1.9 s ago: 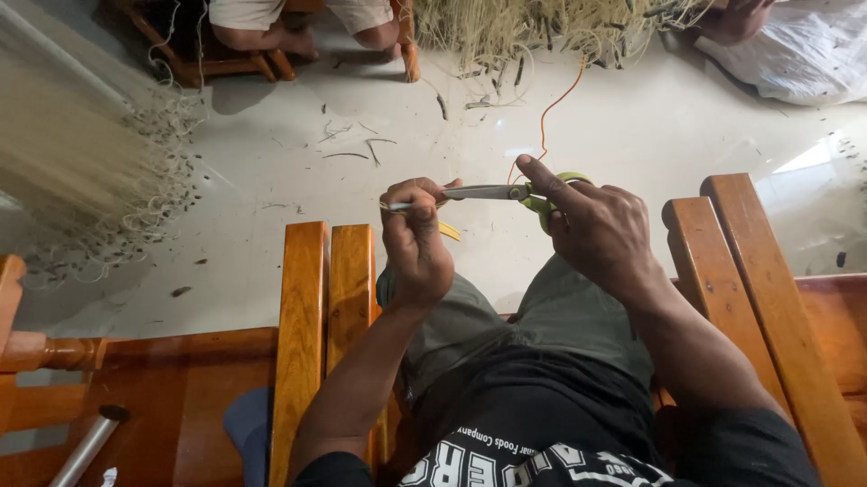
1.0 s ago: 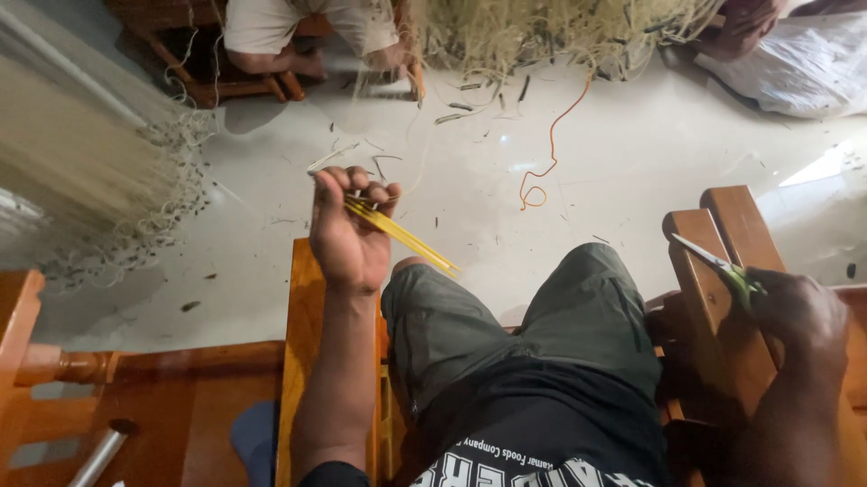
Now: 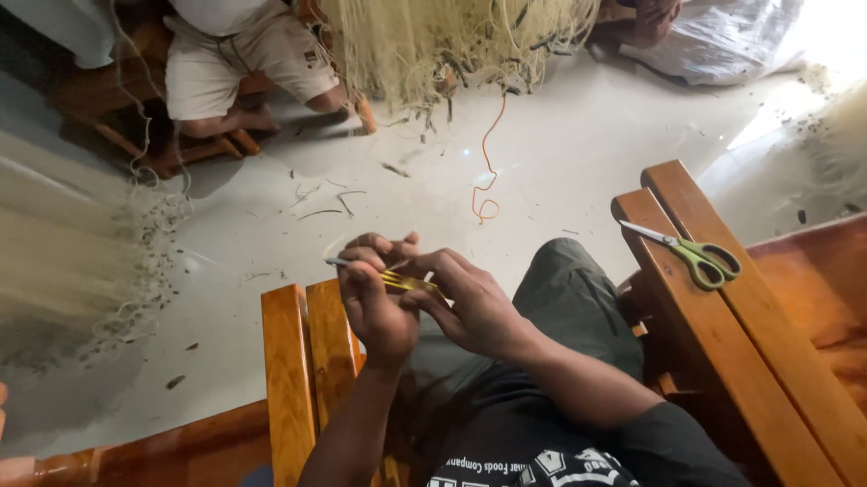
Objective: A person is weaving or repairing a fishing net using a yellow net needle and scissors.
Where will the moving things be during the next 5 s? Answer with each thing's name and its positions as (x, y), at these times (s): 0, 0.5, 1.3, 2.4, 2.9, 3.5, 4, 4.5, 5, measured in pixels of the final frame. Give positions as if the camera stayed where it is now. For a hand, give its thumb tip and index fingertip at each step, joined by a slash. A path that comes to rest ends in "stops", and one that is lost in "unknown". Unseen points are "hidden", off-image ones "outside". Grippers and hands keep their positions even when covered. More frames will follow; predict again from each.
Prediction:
yellow net needle: (410, 283) (444, 250) (539, 180) (472, 209) (498, 212) (522, 199) (449, 254) (622, 191) (670, 182)
grey sinker on clear net line: (343, 262) (307, 259) (293, 262) (387, 271) (381, 264) (329, 268) (262, 278) (259, 268) (281, 269)
left hand: (350, 268)/(375, 269) (365, 267)/(345, 269) (361, 250)/(329, 267) (469, 291)/(419, 265) (428, 256)/(405, 259) (393, 254)/(366, 275) (321, 247)/(295, 277) (317, 238)/(292, 269) (336, 247)/(312, 266)
right hand: (409, 294)/(406, 267) (448, 262)/(442, 252) (551, 183)/(542, 168) (475, 211)/(466, 197) (506, 215)/(511, 203) (525, 203)/(533, 189) (454, 268)/(440, 244) (664, 177)/(643, 159) (687, 172)/(655, 168)

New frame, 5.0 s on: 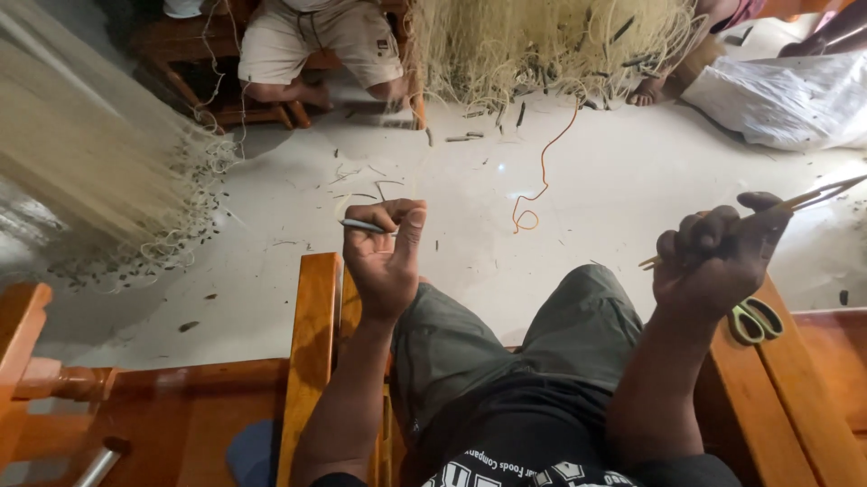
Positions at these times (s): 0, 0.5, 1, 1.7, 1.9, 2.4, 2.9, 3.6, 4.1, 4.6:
yellow net needle: (759, 219) (762, 217) (528, 219) (562, 221) (562, 221) (559, 227) (558, 229) (527, 223) (470, 246) (448, 386)
grey sinker on clear net line: (363, 225) (370, 231) (407, 234) (444, 237) (444, 239) (446, 244) (447, 247) (444, 235) (437, 233) (413, 215)
left hand: (417, 215)/(392, 228) (421, 218)/(399, 232) (467, 231)/(438, 243) (488, 241)/(475, 236) (490, 240)/(477, 236) (492, 243)/(480, 243) (493, 247)/(481, 246) (490, 250)/(469, 242) (476, 234)/(464, 237) (453, 217)/(437, 222)
right hand: (781, 212)/(745, 202) (774, 200)/(755, 203) (494, 254)/(502, 223) (507, 227)/(508, 223) (504, 228)/(505, 226) (507, 236)/(508, 239) (505, 239)/(508, 239) (515, 227)/(522, 197) (470, 261)/(466, 252) (478, 377)/(461, 381)

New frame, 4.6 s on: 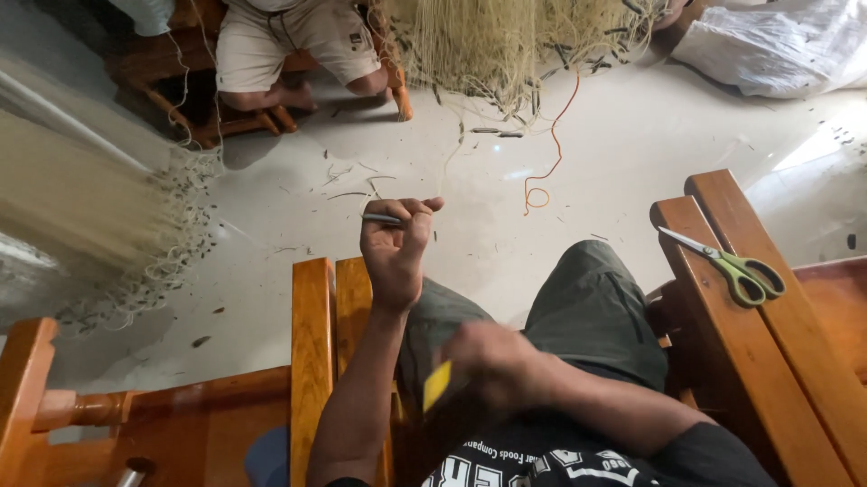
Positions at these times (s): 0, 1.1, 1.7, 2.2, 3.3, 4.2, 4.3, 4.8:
yellow net needle: (438, 386) (555, 244) (528, 293) (555, 194) (507, 137) (639, 103) (664, 101) (759, 103)
grey sinker on clear net line: (383, 218) (384, 220) (377, 214) (410, 234) (409, 267) (375, 233) (373, 230) (368, 228)
left hand: (424, 215)/(408, 222) (428, 215)/(413, 219) (420, 211)/(404, 216) (461, 244)/(439, 240) (472, 250)/(435, 259) (428, 249)/(401, 248) (424, 246)/(397, 245) (417, 241)/(392, 240)
right hand: (466, 373)/(450, 378) (541, 241)/(523, 220) (508, 299)/(498, 308) (570, 195)/(520, 201) (525, 146)/(466, 143) (696, 57)/(644, 42) (744, 59)/(676, 39) (828, 93)/(777, 52)

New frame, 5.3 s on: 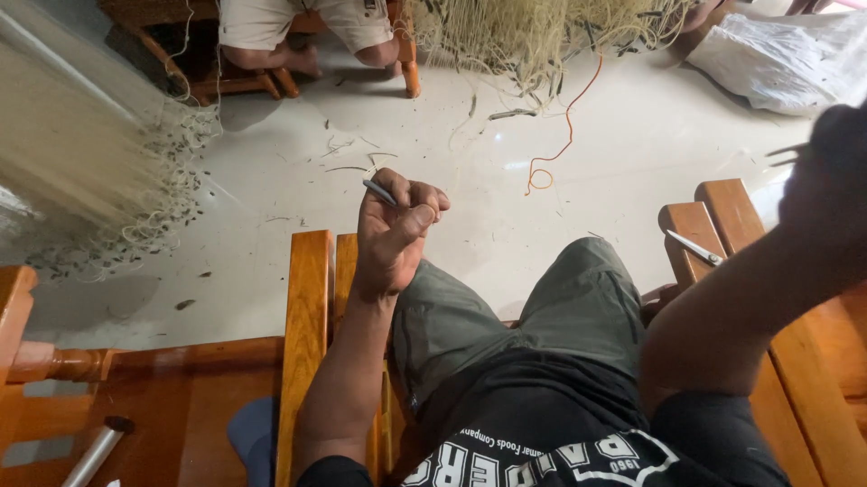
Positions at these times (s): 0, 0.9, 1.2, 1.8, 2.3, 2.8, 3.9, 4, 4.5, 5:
yellow net needle: (799, 153) (550, 210) (536, 216) (570, 208) (573, 213) (568, 217) (457, 239) (460, 295) (502, 253) (530, 233)
grey sinker on clear net line: (379, 192) (402, 210) (421, 215) (434, 216) (437, 222) (435, 225) (429, 217) (429, 218) (421, 210) (426, 211)
left hand: (430, 213)/(399, 206) (461, 222)/(428, 220) (476, 225)/(445, 227) (481, 214)/(465, 214) (485, 220)/(469, 220) (483, 224)/(469, 222) (479, 235)/(457, 223) (475, 224)/(456, 222) (470, 216)/(445, 217) (477, 216)/(455, 218)
right hand: (835, 136)/(830, 153) (504, 226)/(512, 191) (484, 223)/(488, 216) (504, 207)/(506, 202) (503, 213)/(503, 210) (498, 219)/(501, 215) (474, 235)/(466, 229) (484, 295)/(472, 290) (512, 256)/(497, 247) (540, 231)/(545, 193)

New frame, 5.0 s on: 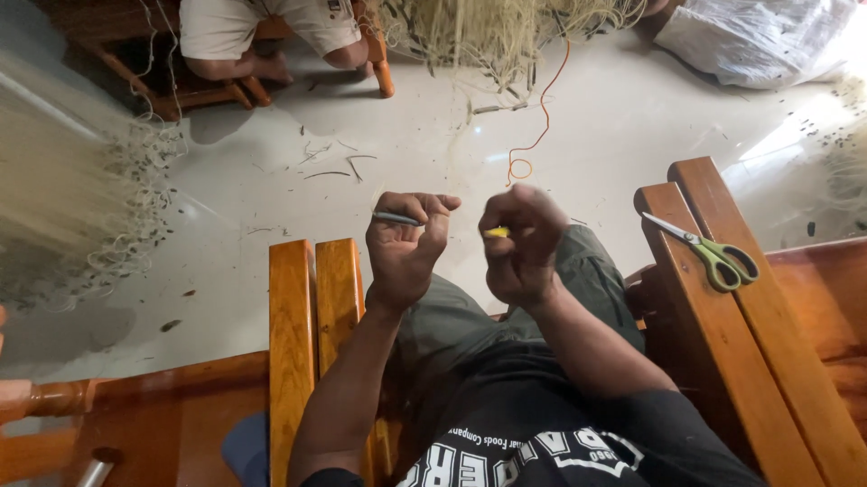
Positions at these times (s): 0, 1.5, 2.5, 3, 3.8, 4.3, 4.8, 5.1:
yellow net needle: (499, 233) (516, 271) (463, 169) (403, 235) (504, 315) (671, 344) (603, 338) (447, 236)
grey sinker on clear net line: (396, 218) (366, 201) (353, 206) (374, 213) (388, 239) (402, 237) (356, 219) (339, 206)
left hand: (447, 219)/(425, 223) (413, 204)/(386, 201) (358, 248)/(379, 203) (355, 258)/(407, 205) (439, 235)/(417, 230) (449, 229)/(428, 234) (405, 195)/(386, 214) (349, 202)/(370, 208)
right hand: (508, 230)/(510, 192) (503, 277)/(514, 294) (457, 166)/(461, 158) (414, 228)/(414, 216) (475, 325)/(456, 321) (580, 341)/(568, 334) (544, 354)/(511, 340) (465, 232)/(453, 221)

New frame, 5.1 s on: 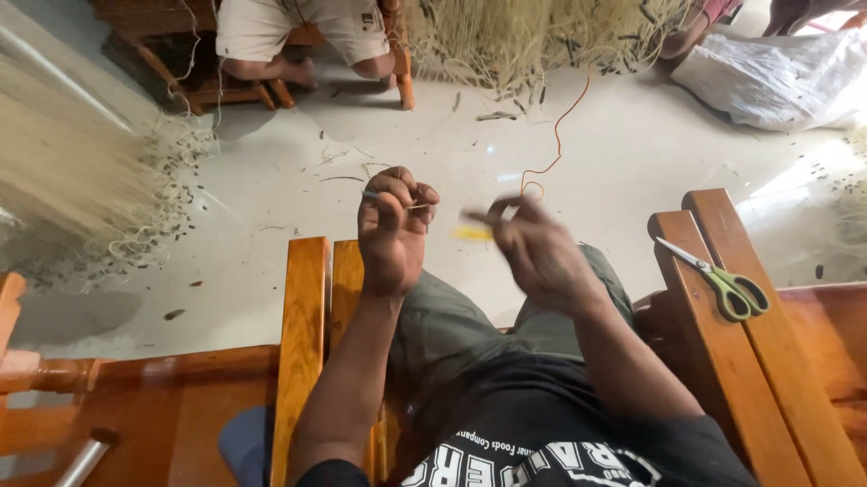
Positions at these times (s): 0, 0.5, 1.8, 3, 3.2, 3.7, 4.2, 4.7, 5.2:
yellow net needle: (477, 234) (477, 195) (487, 279) (710, 293) (593, 275) (485, 192) (513, 152) (527, 255) (538, 337)
grey sinker on clear net line: (374, 198) (390, 200) (427, 226) (383, 201) (383, 199) (392, 206) (430, 209) (412, 199) (401, 200)
left hand: (385, 194)/(402, 203) (394, 208)/(419, 216) (460, 234)/(455, 233) (422, 194)/(402, 200) (420, 188)/(398, 197) (414, 198)/(420, 198) (453, 204)/(459, 203) (443, 202)/(435, 195) (430, 203)/(432, 200)
right hand: (497, 231)/(481, 221) (477, 191)/(483, 181) (473, 292)/(467, 273) (664, 272)/(671, 306) (645, 237)/(645, 221) (496, 197)/(485, 179) (504, 169)/(518, 133) (662, 264)/(674, 257) (525, 341)/(508, 331)

